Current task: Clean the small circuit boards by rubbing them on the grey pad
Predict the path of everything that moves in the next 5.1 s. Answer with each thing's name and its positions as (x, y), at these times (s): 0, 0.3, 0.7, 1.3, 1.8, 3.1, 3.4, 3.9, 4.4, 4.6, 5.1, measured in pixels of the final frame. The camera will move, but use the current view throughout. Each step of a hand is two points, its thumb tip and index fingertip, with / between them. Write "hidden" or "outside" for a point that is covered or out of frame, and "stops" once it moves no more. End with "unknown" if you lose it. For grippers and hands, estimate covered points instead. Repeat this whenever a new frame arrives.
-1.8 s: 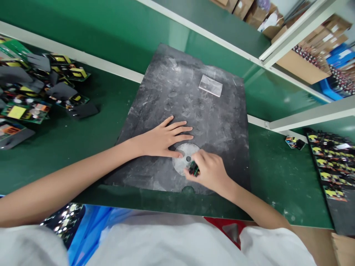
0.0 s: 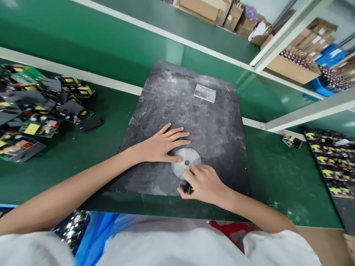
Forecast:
small green circuit board: (187, 188) (185, 193) (187, 187) (192, 174) (189, 180) stops

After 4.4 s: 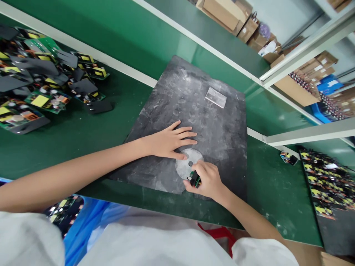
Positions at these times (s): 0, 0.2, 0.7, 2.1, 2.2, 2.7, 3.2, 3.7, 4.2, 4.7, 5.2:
small green circuit board: (195, 180) (195, 179) (195, 179) (195, 173) (191, 182) (195, 172) stops
right hand: (185, 179)/(192, 174) (185, 179)/(193, 174) (186, 178)/(193, 175) (187, 173)/(195, 171) (186, 176)/(193, 174) (188, 170)/(195, 169) stops

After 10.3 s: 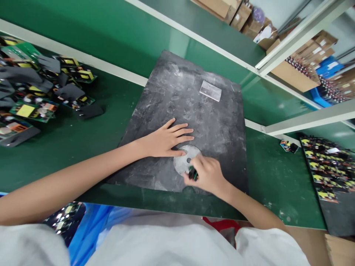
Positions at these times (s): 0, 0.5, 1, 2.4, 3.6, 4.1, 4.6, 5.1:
small green circuit board: (192, 174) (193, 172) (194, 169) (194, 169) (194, 173) (190, 183) stops
right hand: (187, 170)/(194, 169) (188, 168)/(195, 167) (187, 169)/(195, 167) (189, 168)/(196, 165) (187, 174)/(192, 169) (183, 179)/(190, 174) stops

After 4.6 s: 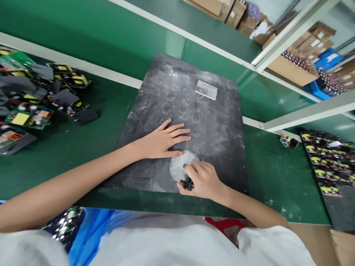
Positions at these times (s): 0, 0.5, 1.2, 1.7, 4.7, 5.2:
small green circuit board: (187, 183) (188, 184) (192, 170) (185, 191) (184, 185) (185, 184)
right hand: (179, 181)/(188, 176) (181, 181)/(187, 176) (184, 175)/(191, 172) (183, 178)/(189, 174) (183, 181)/(181, 177) (177, 184)/(184, 175)

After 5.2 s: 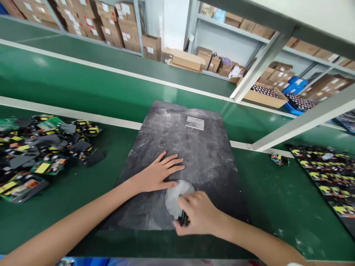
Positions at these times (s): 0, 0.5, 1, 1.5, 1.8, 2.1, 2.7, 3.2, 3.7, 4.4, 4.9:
small green circuit board: (184, 219) (188, 199) (184, 214) (185, 213) (185, 213) (184, 214) (184, 214) (185, 214) (186, 215) (188, 199) (183, 227)
right hand: (176, 219)/(182, 208) (182, 200)/(187, 196) (177, 212)/(184, 206) (179, 211)/(184, 206) (179, 210)/(184, 206) (179, 211)/(184, 206) (178, 213)/(184, 206) (179, 214)/(184, 208) (179, 214)/(183, 207) (182, 204)/(188, 202) (180, 213)/(186, 208)

